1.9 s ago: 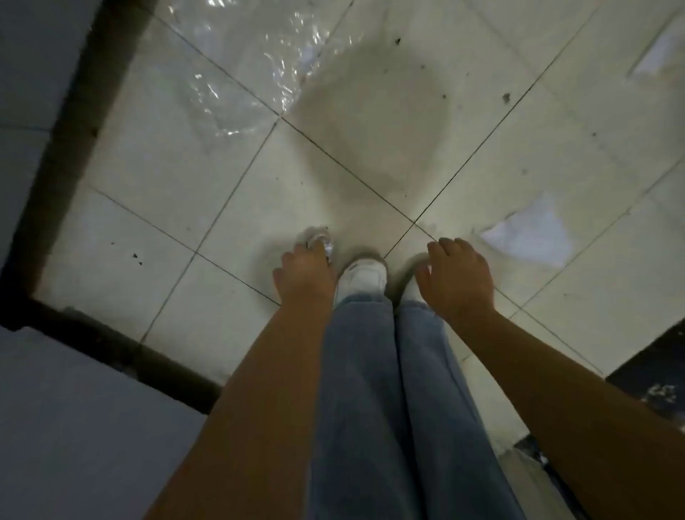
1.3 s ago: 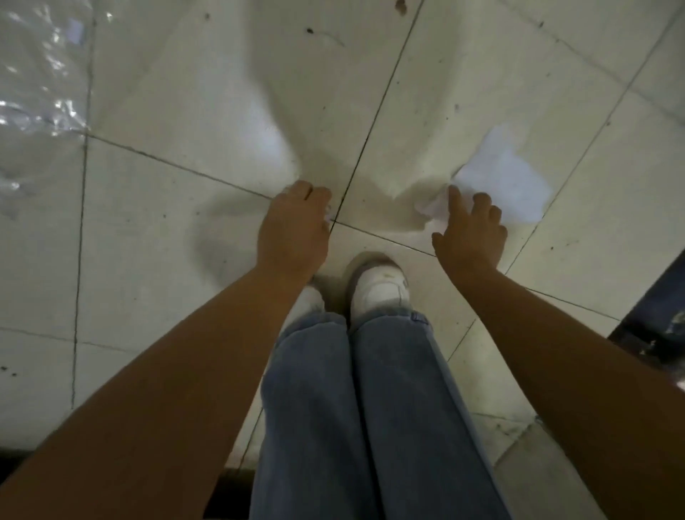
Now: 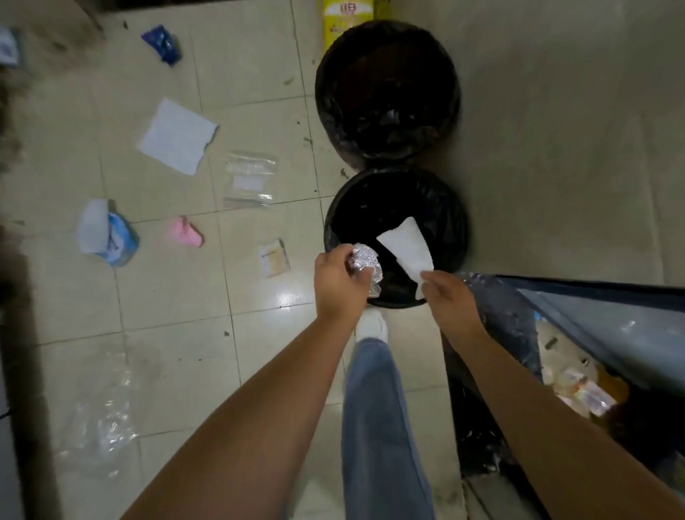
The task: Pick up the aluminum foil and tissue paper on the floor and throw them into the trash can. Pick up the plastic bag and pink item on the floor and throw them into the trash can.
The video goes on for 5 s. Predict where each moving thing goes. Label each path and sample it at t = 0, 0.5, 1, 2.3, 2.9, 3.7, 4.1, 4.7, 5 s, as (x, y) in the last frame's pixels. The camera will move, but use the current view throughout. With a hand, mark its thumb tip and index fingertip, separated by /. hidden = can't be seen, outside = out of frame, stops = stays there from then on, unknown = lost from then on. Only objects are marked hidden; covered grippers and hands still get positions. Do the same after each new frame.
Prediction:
white folded tissue: (408, 249) (381, 230) stops
large clear plastic bag: (102, 418) (102, 418) (102, 418) (88, 403) (131, 314) (283, 212) (416, 202) (418, 244) (408, 258)
pink paper scrap: (186, 232) (186, 232) (186, 232) (186, 232) (176, 250) (366, 242) (421, 237) (383, 259) (386, 261)
left hand: (364, 269)/(349, 246) (326, 250)/(315, 230) (62, 399)/(15, 392) (104, 377)/(110, 376) (95, 306)/(100, 302) (247, 205)/(246, 218) (388, 220)/(389, 229) (348, 229)/(343, 230) (332, 224)/(341, 203)
right hand: (428, 289)/(422, 276) (388, 239)/(398, 215) (108, 298)/(106, 259) (118, 311)/(123, 301) (165, 249)/(177, 241) (369, 245)/(377, 237) (428, 240)/(428, 226) (381, 259)/(381, 259) (376, 263)/(377, 273)

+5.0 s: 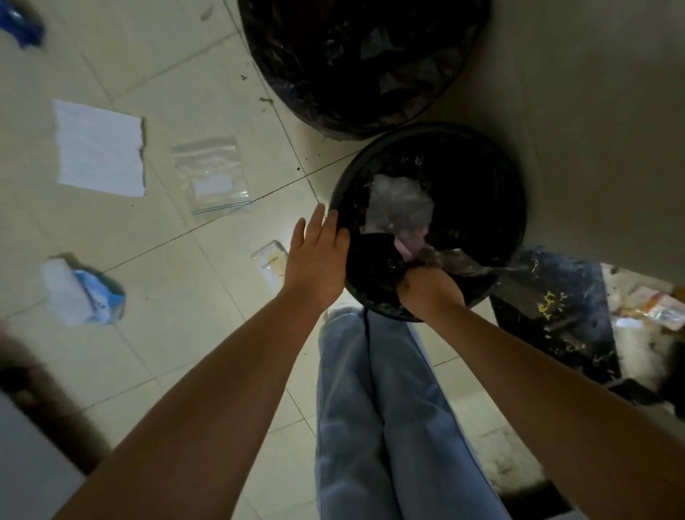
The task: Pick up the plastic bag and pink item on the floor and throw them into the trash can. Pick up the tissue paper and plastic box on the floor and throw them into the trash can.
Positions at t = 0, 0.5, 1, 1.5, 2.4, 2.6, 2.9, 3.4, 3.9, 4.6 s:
large clear plastic bag: (447, 255) (445, 186) (436, 199) (441, 227) (441, 227) (441, 227) (441, 227) (441, 227) (441, 227) hidden
narrow white folded tissue: (65, 291) (65, 291) (65, 291) (65, 291) (61, 290) (65, 288) outside (120, 220) (398, 168) hidden
small plastic box: (271, 263) (271, 263) (271, 263) (271, 263) (273, 259) (258, 252) (173, 252) (321, 275) (436, 274) hidden
left hand: (338, 255)/(341, 215) (346, 234)/(335, 193) (338, 222)/(327, 184) (73, 336)/(27, 297) (103, 297)/(92, 298) (100, 299)/(92, 299) (23, 298)/(51, 304) (82, 238)/(124, 217) (384, 216)/(385, 194) (110, 213)/(61, 166)
right hand: (408, 279)/(410, 285) (410, 229)/(423, 206) (395, 239)/(399, 238) (181, 293)/(192, 242) (238, 264)/(250, 255) (227, 264)/(243, 261) (152, 269)/(166, 263) (304, 316)/(314, 304) (450, 287)/(450, 276) (225, 184)/(244, 120)

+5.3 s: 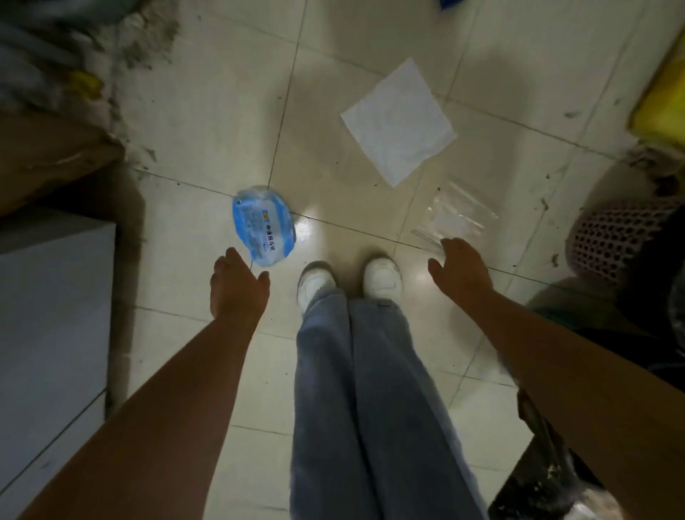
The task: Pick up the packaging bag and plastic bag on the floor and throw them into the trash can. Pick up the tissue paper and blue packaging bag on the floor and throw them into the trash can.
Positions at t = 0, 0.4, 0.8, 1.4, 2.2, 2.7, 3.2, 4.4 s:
light blue and white packaging bag: (264, 226) (266, 223) (302, 211) (370, 184) (401, 187) (672, 367) (680, 405) (645, 383)
small clear zip bag: (457, 218) (461, 212) (455, 225) (457, 230) (464, 239) outside (678, 511) hidden
left hand: (265, 271)/(226, 249) (269, 248)/(256, 254) (289, 236)/(288, 242) (353, 194)/(344, 196) (389, 188)/(377, 189) outside outside (473, 34)/(464, 2)
right hand: (429, 261)/(443, 241) (415, 226)/(432, 215) (428, 235)/(428, 233) (432, 237)/(431, 235) (449, 259)/(448, 258) outside (643, 505)/(622, 494) (605, 152)/(608, 132)

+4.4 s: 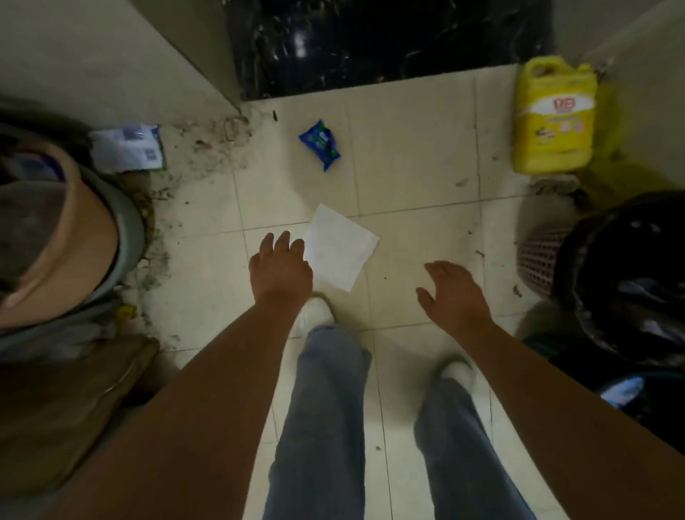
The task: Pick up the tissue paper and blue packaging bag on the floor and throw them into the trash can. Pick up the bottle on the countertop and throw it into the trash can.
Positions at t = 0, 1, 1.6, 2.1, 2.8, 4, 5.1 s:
square white tissue: (339, 247) (329, 252) (339, 220) (526, 378) (647, 457) hidden hidden
small dark blue wrapper: (320, 145) (325, 145) (324, 153) (497, 257) (637, 400) stops
left hand: (301, 256)/(294, 233) (329, 179)/(319, 182) (312, 165)/(308, 162) (467, 292)/(471, 291) (640, 451)/(631, 424) unknown
right hand: (417, 285)/(425, 258) (340, 266)/(329, 245) (352, 236)/(354, 238) (588, 387)/(577, 365) (652, 507)/(639, 489) unknown

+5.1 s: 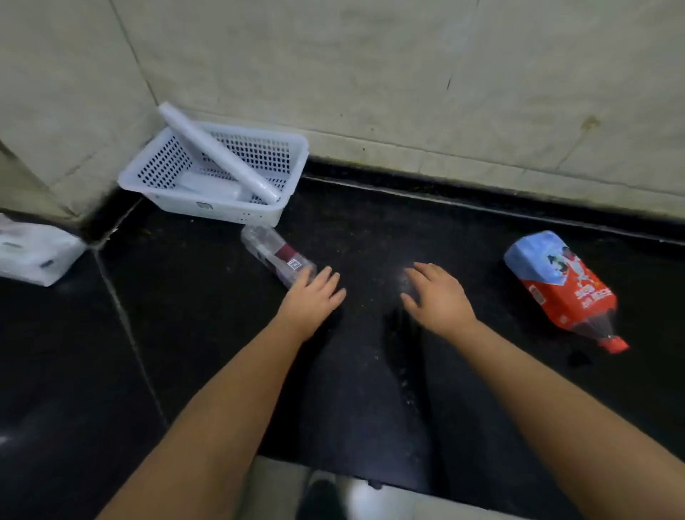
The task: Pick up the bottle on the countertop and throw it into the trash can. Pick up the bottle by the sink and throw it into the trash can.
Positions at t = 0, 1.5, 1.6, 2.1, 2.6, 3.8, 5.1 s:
large bottle with red and blue label: (563, 287) (617, 283) (673, 299) hidden hidden outside outside
small clear bottle with maroon label: (277, 255) (624, 285) (667, 280) hidden hidden outside hidden
left hand: (319, 309)/(340, 280) (628, 246)/(625, 238) outside unknown
right hand: (401, 291)/(406, 264) (677, 328)/(684, 322) outside unknown

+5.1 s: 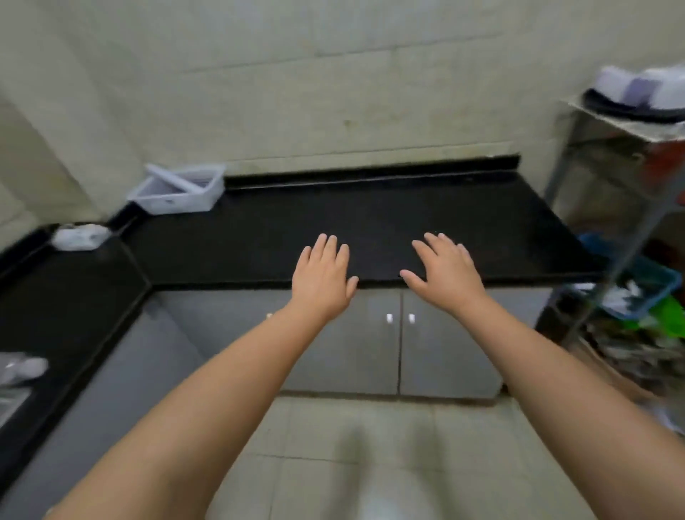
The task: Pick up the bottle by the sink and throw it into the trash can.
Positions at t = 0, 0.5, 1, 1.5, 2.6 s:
clear bottle with white and yellow label: (19, 369) (19, 369) (40, 390) (101, 335) hidden
left hand: (357, 270)/(343, 235) outside outside outside unknown
right hand: (402, 270)/(415, 238) (61, 291)/(66, 266) outside (16, 313)/(25, 297) unknown

